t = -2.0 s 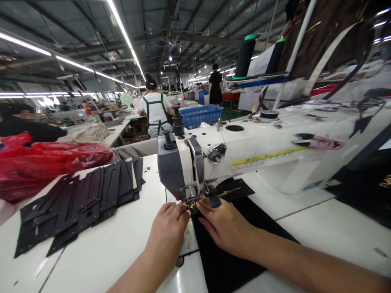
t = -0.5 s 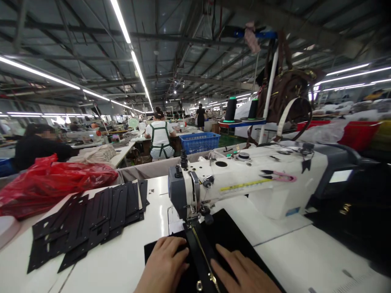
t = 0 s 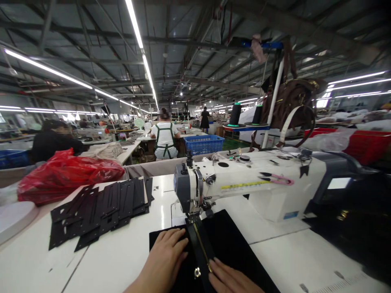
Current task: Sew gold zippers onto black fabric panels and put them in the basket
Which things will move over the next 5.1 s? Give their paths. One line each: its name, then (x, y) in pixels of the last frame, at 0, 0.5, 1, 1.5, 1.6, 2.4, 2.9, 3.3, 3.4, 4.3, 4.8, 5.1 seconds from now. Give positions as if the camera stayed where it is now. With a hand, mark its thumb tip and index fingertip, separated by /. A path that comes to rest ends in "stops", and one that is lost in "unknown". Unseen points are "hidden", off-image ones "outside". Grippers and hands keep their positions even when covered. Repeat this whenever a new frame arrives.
black fabric panel with framed gold zipper: (206, 251) (212, 250) (213, 248) (223, 228) (217, 239) (220, 251) (221, 254) (225, 260) (228, 257) (224, 263) (230, 271) (229, 272)
left hand: (182, 252)/(192, 242) (214, 280)/(219, 257) (195, 235)/(201, 229) (192, 229)/(199, 234) (190, 229)/(197, 232) (190, 243)/(195, 250) (189, 244)/(195, 249) (191, 246)/(194, 251) (192, 245)/(196, 249) (189, 246)/(194, 226) (191, 244)/(200, 236) (192, 243)/(199, 237)

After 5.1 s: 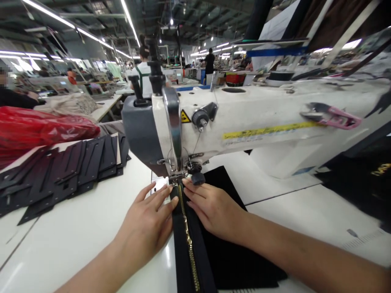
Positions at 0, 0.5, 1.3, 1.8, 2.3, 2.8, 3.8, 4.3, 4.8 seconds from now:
black fabric panel with framed gold zipper: (217, 244) (216, 244) (211, 200) (208, 191) (214, 220) (215, 226) (216, 213) (214, 203) (209, 195)
left hand: (170, 212)/(181, 203) (171, 212)/(181, 202) (163, 221)/(177, 201) (161, 220)/(178, 196) (166, 257)/(189, 228) (180, 254)/(190, 227) (185, 256)/(188, 233) (182, 252)/(184, 223) (182, 231)/(180, 213)
right hand: (190, 201)/(179, 193) (190, 202)/(181, 192) (182, 235)/(178, 212) (183, 220)/(177, 212) unknown

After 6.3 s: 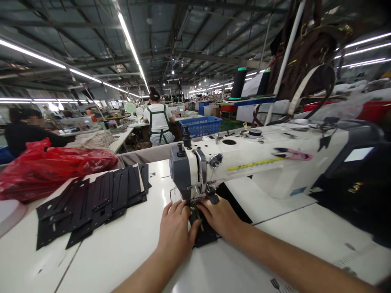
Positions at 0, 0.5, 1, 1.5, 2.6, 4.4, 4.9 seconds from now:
black fabric panel with framed gold zipper: (214, 213) (217, 210) (220, 201) (219, 203) (216, 199) (229, 219) (233, 226)
left hand: (194, 222)/(194, 218) (194, 231)/(202, 229) (194, 228)/(200, 219) (193, 226)/(200, 226) (193, 215)/(196, 217) (185, 217)/(208, 242) (262, 279)/(267, 251)

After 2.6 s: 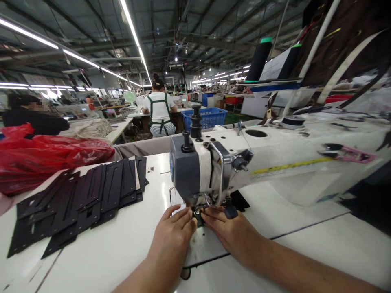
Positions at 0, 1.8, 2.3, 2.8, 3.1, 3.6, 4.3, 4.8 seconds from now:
black fabric panel with framed gold zipper: (226, 203) (249, 238) (245, 237) (253, 243) (253, 243) (246, 243) (245, 238) (240, 235)
left hand: (197, 223)/(200, 224) (188, 235)/(218, 266) outside/(293, 275) (200, 239)/(199, 222) (195, 230)/(202, 225) (195, 229)/(202, 225) (196, 225)/(200, 222) (197, 218)/(198, 219)

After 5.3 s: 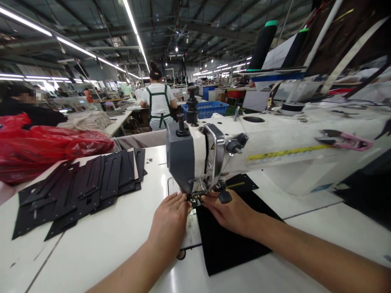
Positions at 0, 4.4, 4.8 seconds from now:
right hand: (206, 201)/(200, 205) (349, 286)/(323, 281) outside

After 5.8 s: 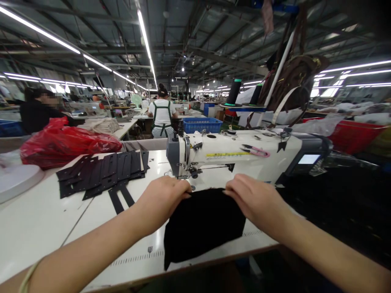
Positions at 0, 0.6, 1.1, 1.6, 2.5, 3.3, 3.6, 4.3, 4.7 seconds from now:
black fabric panel with gold zipper: (205, 222) (199, 219) (207, 219) (206, 215) (210, 221) (203, 213) (206, 218) (208, 209) (210, 208)
black slotted zipper frame piece: (125, 206) (125, 206) (125, 206) (125, 206) (130, 209) hidden hidden (179, 225) (180, 224)
left hand: (188, 191)/(189, 195) (179, 231)/(179, 213) (201, 243)/(187, 206) (194, 241)/(189, 199) (153, 277)/(150, 226) unknown
right hand: (233, 188)/(231, 195) (207, 196)/(205, 198) (215, 192)/(217, 195) (191, 224)/(186, 199) (191, 224)/(183, 204) (190, 205)/(184, 195) (191, 208)/(185, 197) (193, 208)/(184, 196) (192, 211)/(182, 193)

